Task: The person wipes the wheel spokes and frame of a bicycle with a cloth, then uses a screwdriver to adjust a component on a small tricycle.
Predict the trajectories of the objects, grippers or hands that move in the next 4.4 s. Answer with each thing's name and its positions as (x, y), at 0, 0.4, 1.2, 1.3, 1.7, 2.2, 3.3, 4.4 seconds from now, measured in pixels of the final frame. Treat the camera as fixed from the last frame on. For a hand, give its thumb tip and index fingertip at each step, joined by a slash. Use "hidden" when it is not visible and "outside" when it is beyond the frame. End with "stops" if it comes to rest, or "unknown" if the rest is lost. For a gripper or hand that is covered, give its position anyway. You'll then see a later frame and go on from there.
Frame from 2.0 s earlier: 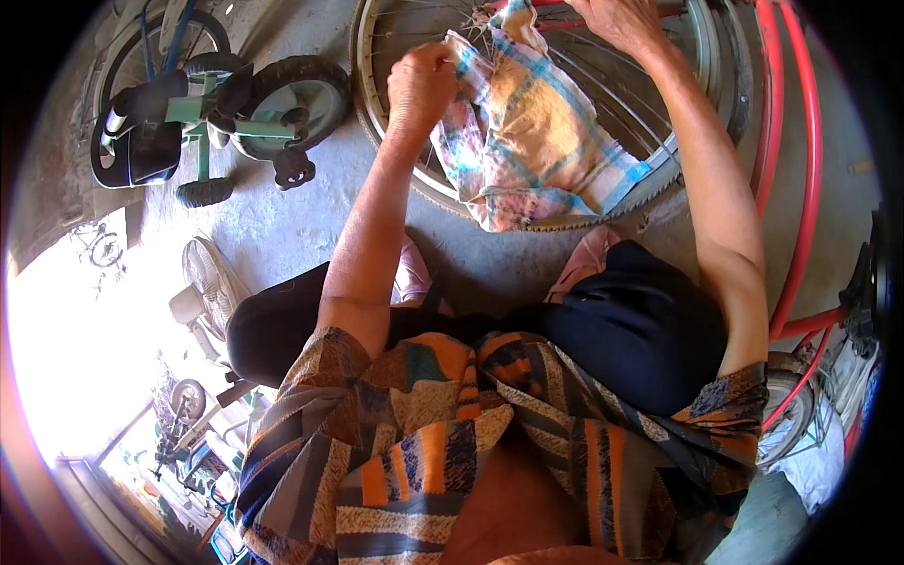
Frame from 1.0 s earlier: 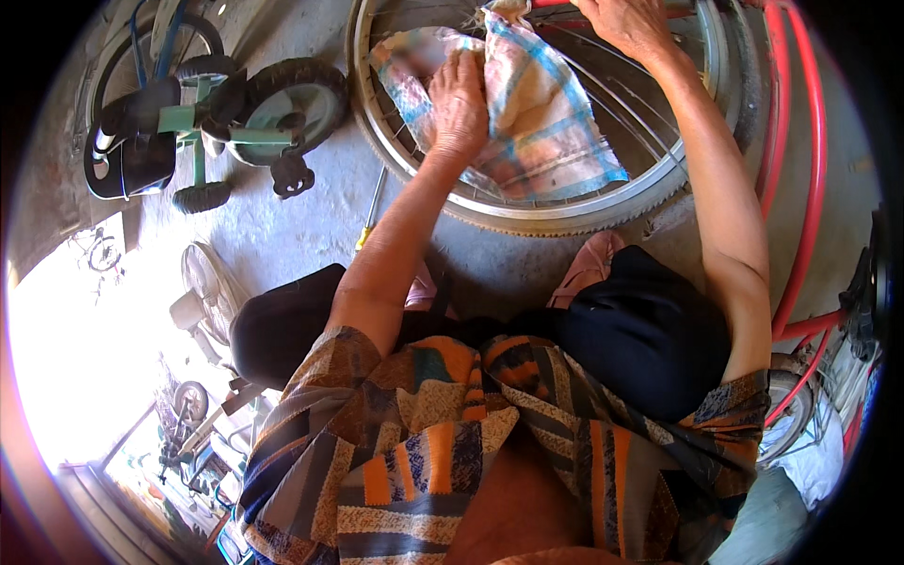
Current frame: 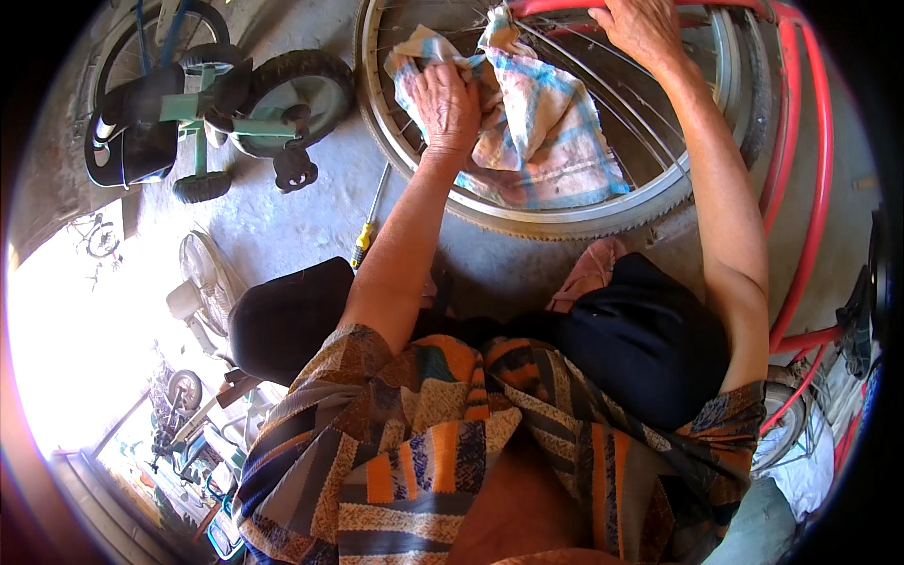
stained plaid cloth: (517, 120) (516, 121) (496, 125) (499, 126) (496, 124) (491, 128) (490, 126) (443, 108)
left hand: (469, 80)/(451, 62) (472, 81)/(457, 73) (465, 73)/(460, 66) (471, 54)/(468, 47) (446, 95)/(438, 83) (418, 119)/(413, 114) (369, 58)/(368, 58) (407, 77)/(403, 66)

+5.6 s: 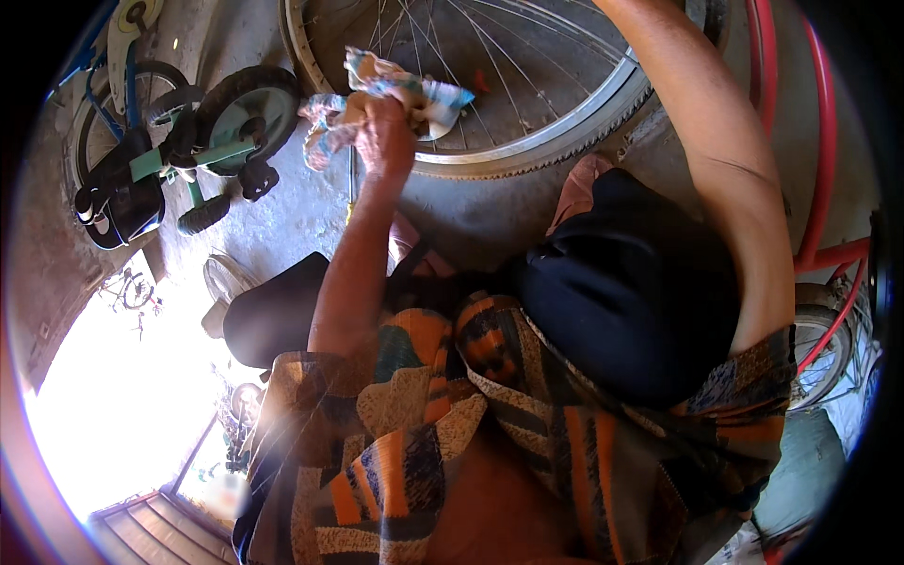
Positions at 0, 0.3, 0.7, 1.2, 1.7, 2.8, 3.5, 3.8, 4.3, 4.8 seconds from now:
stained plaid cloth: (381, 105) (392, 122) (493, 87) (447, 100) (388, 60) outside outside outside outside outside
left hand: (403, 119)/(397, 105) (444, 131)/(447, 106) (562, 110)/(572, 88) (424, 129)/(437, 116) (341, 77)/(360, 47) outside outside outside outside outside

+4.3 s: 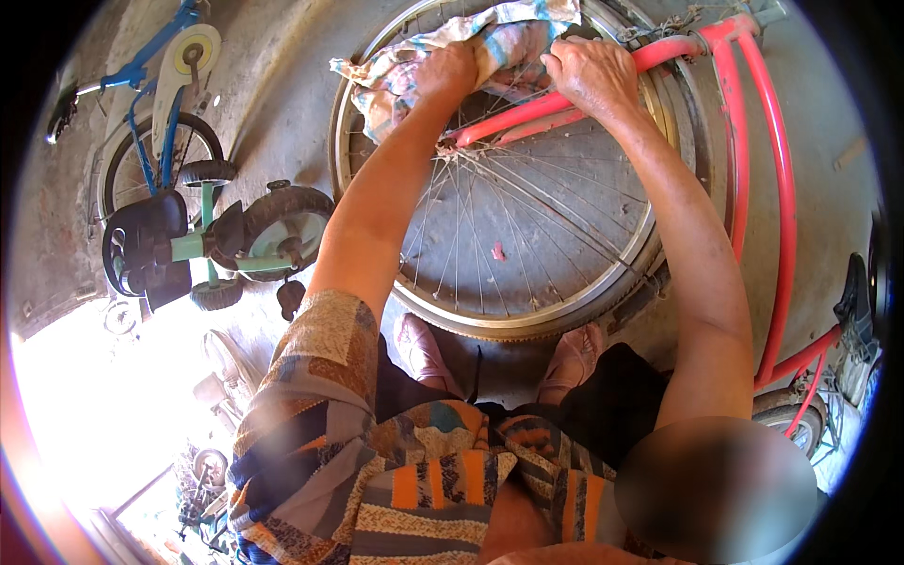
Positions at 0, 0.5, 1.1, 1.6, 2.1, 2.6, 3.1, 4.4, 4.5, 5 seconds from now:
stained plaid cloth: (449, 56) (440, 74) (435, 69) (428, 65) (429, 60) (465, 57) (470, 51) (459, 66) (461, 66) (476, 66)
left hand: (473, 56)/(463, 56) (441, 87)/(438, 79) (446, 75)/(439, 61) (449, 87)/(450, 78) (430, 114)/(419, 84) (450, 99)/(457, 102) (449, 88)/(436, 73) (399, 70)/(392, 77) (411, 83)/(404, 91) (435, 111)/(432, 104)
right hand: (547, 58)/(565, 62) (546, 56)/(564, 65) (548, 58)/(564, 65) (488, 72)/(471, 51) (499, 41)/(496, 36) (576, 17)/(578, 15) (535, 60)/(523, 39) (536, 63)/(524, 60) stops

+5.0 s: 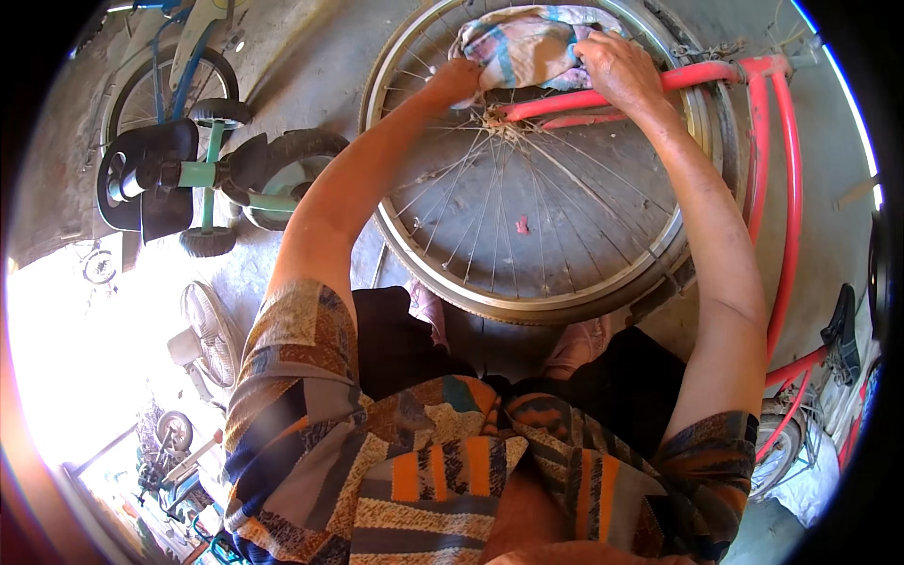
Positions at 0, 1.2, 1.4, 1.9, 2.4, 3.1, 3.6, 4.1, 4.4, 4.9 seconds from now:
stained plaid cloth: (530, 48) (493, 62) (498, 64) (510, 64) (500, 48) (471, 65) (482, 69) (455, 74) (475, 84) (490, 81)
left hand: (477, 84)/(475, 78) (439, 58)/(425, 63) (448, 73)/(440, 79) (467, 89)/(465, 86) (428, 7)/(422, 3) (436, 70)/(424, 79) (464, 88)/(454, 90) (400, 71)/(395, 68) (444, 117)/(430, 117) (463, 113)/(461, 115)
right hand: (592, 57)/(584, 51) (555, 71)/(552, 53) (557, 71)/(554, 51) (558, 68)/(557, 52) (570, 57)/(577, 56) (568, 66)/(570, 66) stops

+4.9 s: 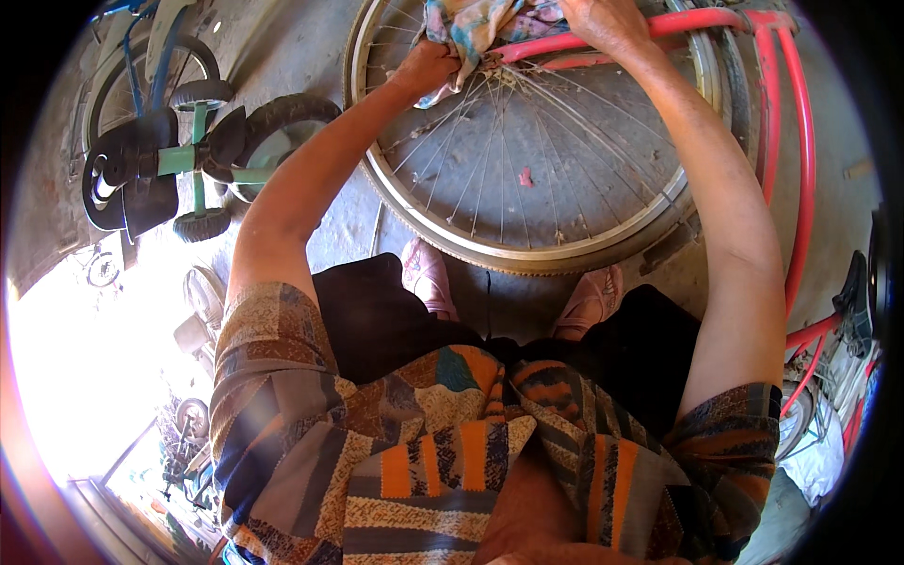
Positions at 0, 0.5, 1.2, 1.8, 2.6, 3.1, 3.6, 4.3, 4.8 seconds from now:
stained plaid cloth: (483, 25) (501, 15) (511, 15) (505, 6) (498, 7) (618, 15) (617, 61) (564, 52) (541, 55)
left hand: (456, 62)/(453, 64) outside (506, 30)/(493, 30) (516, 26)/(498, 18) (514, 27)/(493, 16) (580, 6)/outside (592, 114)/(614, 105) (508, 76)/(506, 68) (516, 85)/(510, 75)
right hand: outside/(574, 6) outside outside/(574, 2) outside (534, 10)/(532, 11) outside (651, 75)/(647, 55) (645, 74)/(637, 67) (575, 77)/(573, 73)

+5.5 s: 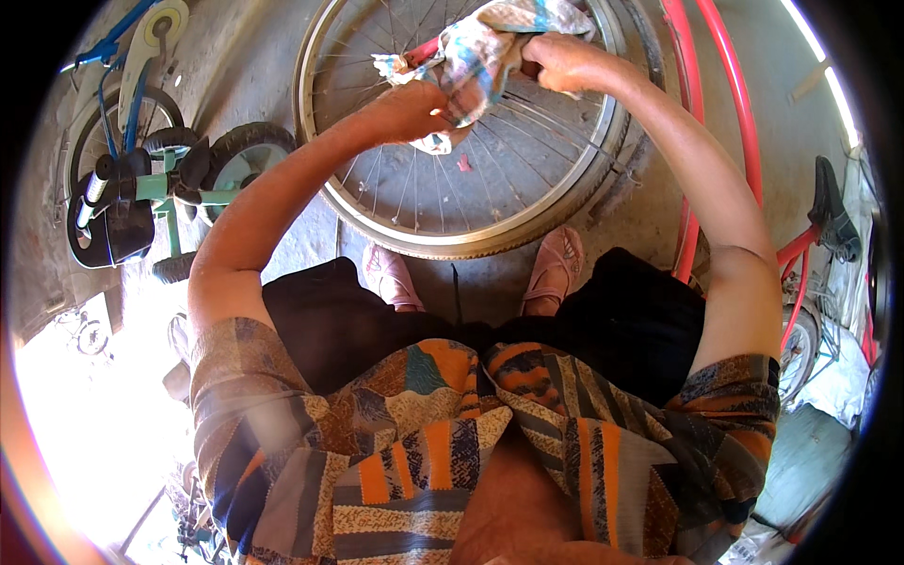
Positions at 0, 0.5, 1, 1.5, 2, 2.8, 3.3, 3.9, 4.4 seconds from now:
stained plaid cloth: (477, 59) (454, 47) (486, 61) (417, 39) (442, 67) (507, 71) (493, 72) (457, 90) (454, 74)
left hand: (445, 126)/(437, 119) (411, 93)/(409, 80) (436, 134)/(429, 129) (386, 51)/(385, 55) (430, 108)/(412, 107) (504, 155)/(527, 146) (447, 126)/(450, 99) (439, 173)/(454, 161) (411, 154)/(420, 145)
right hand: (545, 75)/(540, 72) (513, 77)/(498, 73) (540, 103)/(528, 98) (489, 42)/(473, 44) (487, 77)/(479, 72) (567, 114)/(557, 118) (563, 112)/(544, 116) (495, 81)/(487, 80) (520, 83)/(500, 87)

